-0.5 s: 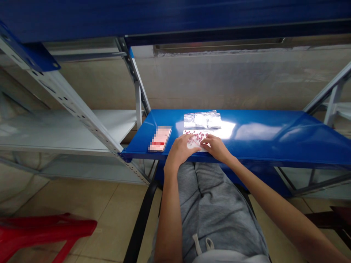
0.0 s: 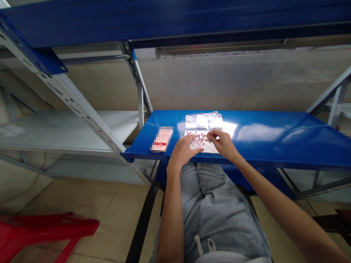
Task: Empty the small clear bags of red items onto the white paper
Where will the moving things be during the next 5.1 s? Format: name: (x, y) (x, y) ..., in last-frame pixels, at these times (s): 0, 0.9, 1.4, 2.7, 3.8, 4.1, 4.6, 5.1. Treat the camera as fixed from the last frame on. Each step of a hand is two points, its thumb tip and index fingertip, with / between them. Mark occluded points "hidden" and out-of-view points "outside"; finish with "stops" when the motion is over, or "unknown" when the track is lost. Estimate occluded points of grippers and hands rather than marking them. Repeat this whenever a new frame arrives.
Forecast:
small clear plastic bag of red items: (195, 145) (199, 144) (199, 144) (198, 140) (207, 139) (208, 141) (209, 144) (209, 145)
left hand: (202, 149)/(198, 136) (206, 149)/(204, 137) (206, 149)/(204, 136) (207, 145)/(203, 131) (203, 137)/(201, 135) (205, 135)/(204, 136) (209, 138)/(208, 137) (208, 139)/(208, 141)
right hand: (208, 136)/(207, 138) (203, 140)/(203, 142) (203, 141)/(200, 143) (206, 142)/(206, 145) (212, 134)/(214, 131) (211, 138)/(210, 132) (210, 136)/(213, 141) (210, 138)/(211, 141)

